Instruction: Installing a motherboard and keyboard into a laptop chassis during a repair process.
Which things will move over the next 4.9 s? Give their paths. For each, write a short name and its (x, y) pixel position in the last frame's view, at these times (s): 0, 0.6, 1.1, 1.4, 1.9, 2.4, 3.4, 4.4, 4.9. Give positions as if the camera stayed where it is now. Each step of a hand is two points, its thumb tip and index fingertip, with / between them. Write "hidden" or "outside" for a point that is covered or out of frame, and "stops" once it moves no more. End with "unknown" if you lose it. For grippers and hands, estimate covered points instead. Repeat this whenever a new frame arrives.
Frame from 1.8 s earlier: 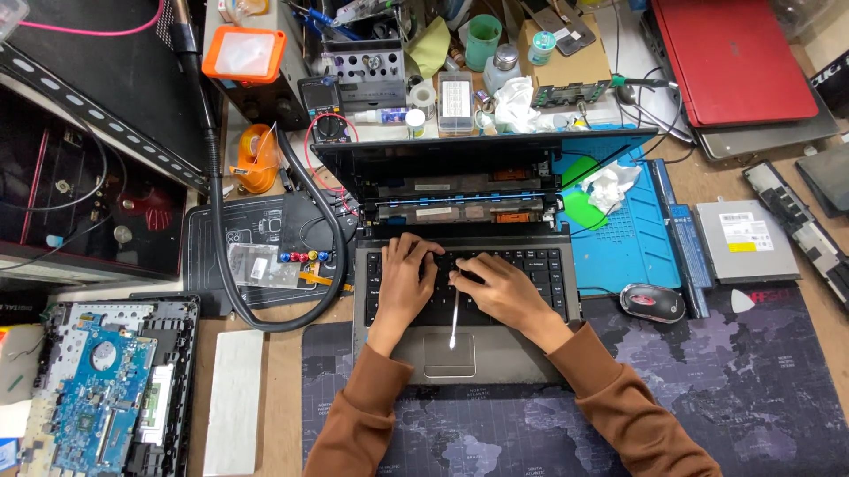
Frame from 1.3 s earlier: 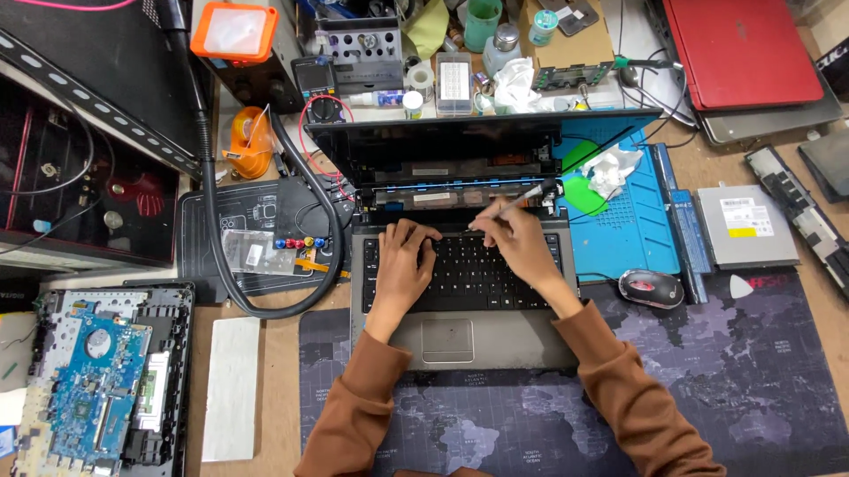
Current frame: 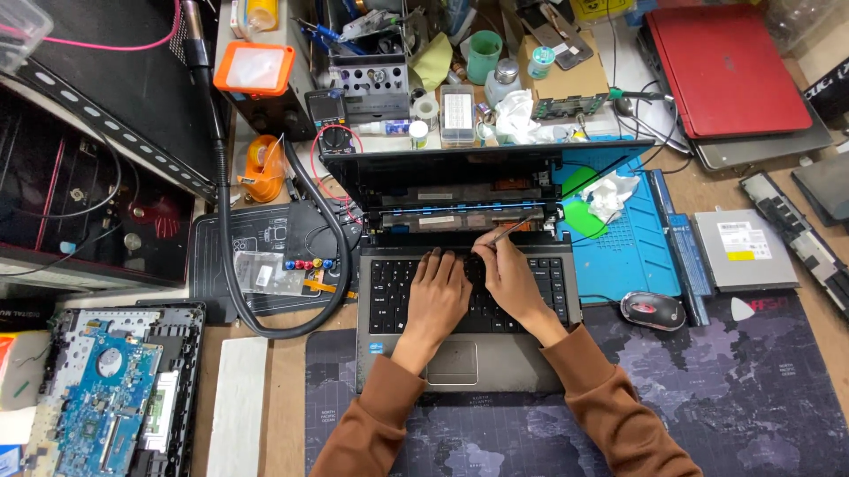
thin metal pry tool: (509, 231) (503, 227) (499, 223) (502, 225) (623, 238) (576, 248) (437, 275) (326, 286) (329, 294)
left hand: (461, 271)/(460, 260) (461, 271)/(458, 261) (462, 271)/(459, 260) (464, 271)/(461, 259) (475, 270)/(458, 261) (473, 270)/(459, 259) (450, 267)/(463, 230) (357, 266)/(368, 258) (362, 274)/(366, 274)
right hand: (480, 242)/(478, 246) (479, 240)/(477, 241) (478, 238)/(475, 238) (479, 240)/(475, 240) (602, 243)/(589, 253) (576, 262)/(556, 264) (453, 293)/(468, 255) (445, 293)/(465, 263) (444, 293)/(464, 262)

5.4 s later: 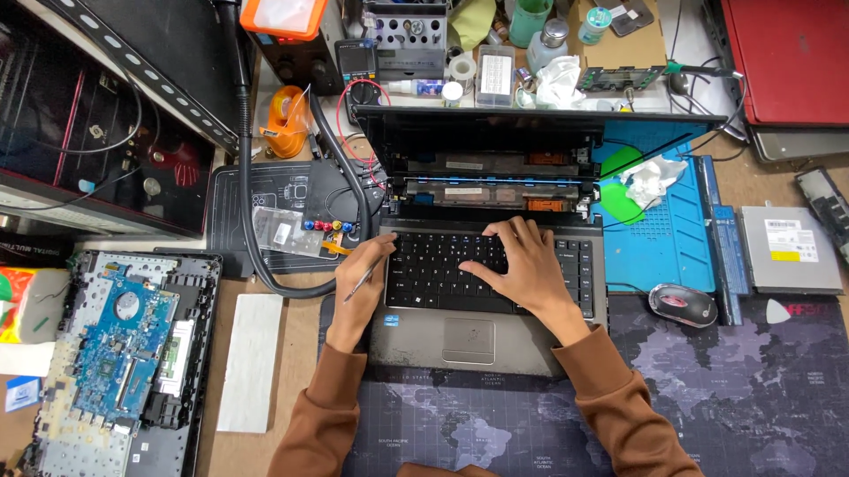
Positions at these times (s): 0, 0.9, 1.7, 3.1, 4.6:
thin metal pry tool: (365, 277) (384, 303) (380, 268) (338, 247) (520, 260)
left hand: (383, 248)/(395, 250) (399, 251)/(403, 251) (397, 247)/(401, 244) (370, 239)/(375, 240) (372, 153)/(361, 113)
right hand: (464, 267)/(488, 236) (466, 266)/(489, 234) (466, 267)/(487, 238) (476, 239)/(494, 249) (561, 245)/(568, 228)

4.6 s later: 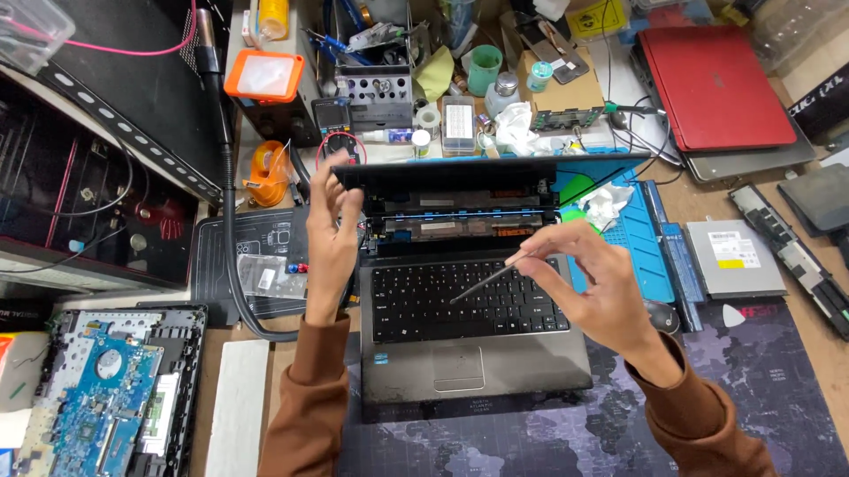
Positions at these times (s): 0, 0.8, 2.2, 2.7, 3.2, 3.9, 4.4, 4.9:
thin metal pry tool: (488, 278) (519, 163) hidden hidden hidden hidden hidden hidden
gray Acer laptop: (464, 232) (461, 260) (467, 265) (465, 252) (471, 254) (465, 241) (463, 231) (465, 230)
left hand: (349, 194)/(338, 159) (313, 277)/(351, 255) (336, 210)/(356, 233) (339, 211)/(359, 231) (362, 231)/(360, 229) (365, 234)/(365, 224) (365, 231)/(366, 228) (435, 284)/(418, 255)
right hand: (522, 262)/(526, 247) (568, 132)/(582, 122) (402, 89)/(400, 85) (431, 209)/(445, 211) (488, 240)/(490, 233) (482, 173)/(491, 173) (478, 140)/(484, 136) (460, 271)/(467, 230)

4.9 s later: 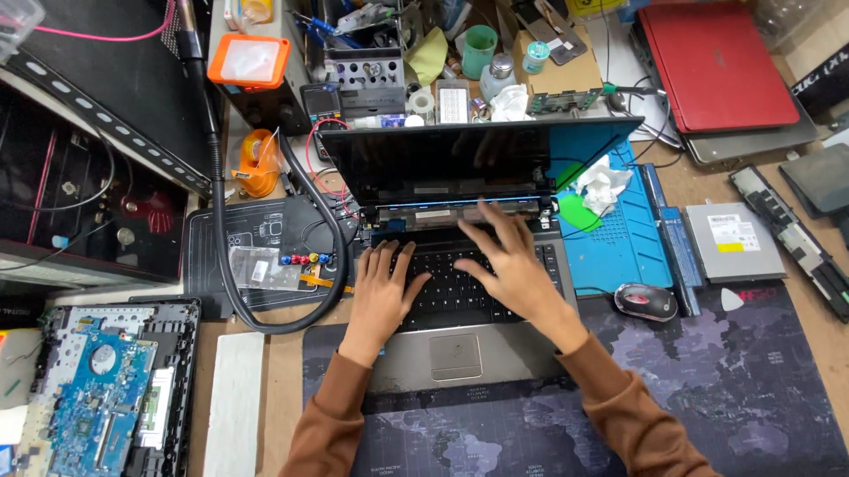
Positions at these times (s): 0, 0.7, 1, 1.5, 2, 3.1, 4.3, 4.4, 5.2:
black laptop keyboard with silver back: (459, 289) (467, 293) (467, 289) (475, 272) (478, 305) (743, 263) stops
gray palmrest cover with touchpad: (468, 337) (468, 337) (468, 337) (468, 337) (468, 337) (468, 337) (470, 315) (469, 315) (470, 331)
left hand: (431, 274)/(413, 245) (426, 278)/(410, 259) (416, 275)/(405, 260) (321, 290)/(373, 262) (382, 299)/(390, 294) (566, 226)/(619, 254) (392, 270)/(379, 251) (373, 281)/(357, 261) (366, 316)/(350, 287)
right hand: (456, 261)/(462, 219) (496, 267)/(503, 253) (494, 272)/(509, 253) (529, 275)/(535, 276) (499, 356)/(508, 307) (700, 279)/(752, 246) (557, 278)/(570, 250) (557, 279)/(569, 252) (563, 293)/(575, 265)

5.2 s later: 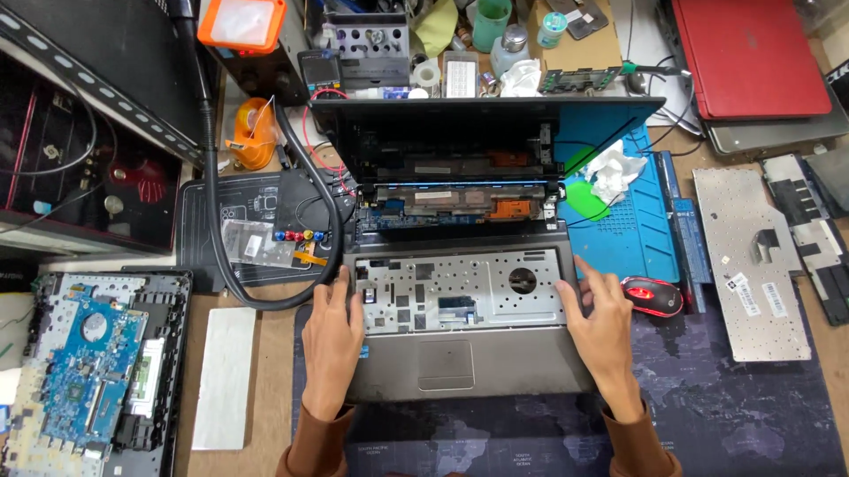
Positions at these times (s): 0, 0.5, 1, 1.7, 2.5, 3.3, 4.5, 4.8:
gray Acer laptop: (459, 207) (459, 207) (459, 207) (459, 207) (459, 207) (464, 188) (466, 179) (464, 176)
gray palmrest cover with touchpad: (463, 318) (462, 329) (466, 265) (465, 263) (463, 265) (469, 261) (476, 241) (477, 237)
left hand: (356, 297)/(342, 266) (353, 311)/(342, 276) (363, 240)/(361, 219) (363, 241)/(363, 215) (372, 290)/(360, 253) (399, 325)/(378, 300) (364, 305)/(354, 291) (365, 304)/(356, 290)
right hand: (561, 285)/(577, 256) (558, 304)/(575, 275) (562, 244)/(571, 219) (562, 238)/(569, 214) (547, 269)/(563, 237) (470, 328)/(467, 323) (407, 307)/(399, 291) (391, 306)/(378, 294)

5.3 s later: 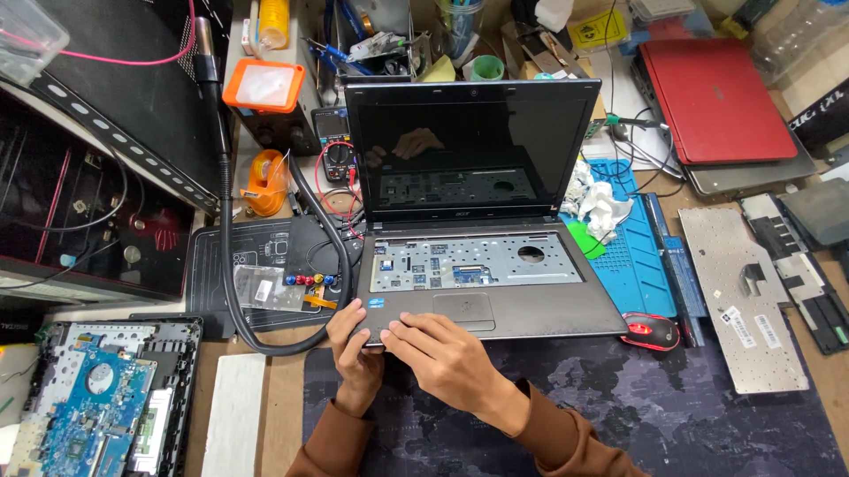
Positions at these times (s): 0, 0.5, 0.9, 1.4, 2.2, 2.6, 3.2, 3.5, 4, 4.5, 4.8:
gray Acer laptop: (464, 221) (467, 221) (470, 220) (474, 222) (475, 221) (473, 221) (474, 219) (472, 222) (467, 235) stops
gray palmrest cover with touchpad: (478, 280) (481, 281) (482, 283) (484, 284) (483, 284) (481, 285) (482, 283) (480, 289) (472, 309) stops
left hand: (376, 347)/(367, 336) (366, 347)/(372, 332) (449, 350)/(447, 339) (449, 342)/(456, 336) (551, 340)/(551, 328) (556, 336)/(554, 324) (552, 334)/(559, 324) (570, 345)/(574, 330) (547, 365)/(551, 352) (546, 378)/(535, 301) (483, 291)/(466, 246)
right hand: (400, 342)/(387, 340) (468, 346)/(459, 331) (496, 343)/(493, 332) (500, 342)/(495, 333) (566, 334)/(568, 318) (576, 329)/(574, 316) (590, 334)/(601, 312) (590, 338)/(593, 323) (562, 337)/(556, 308) (529, 307)/(537, 262) (514, 267)/(525, 230)

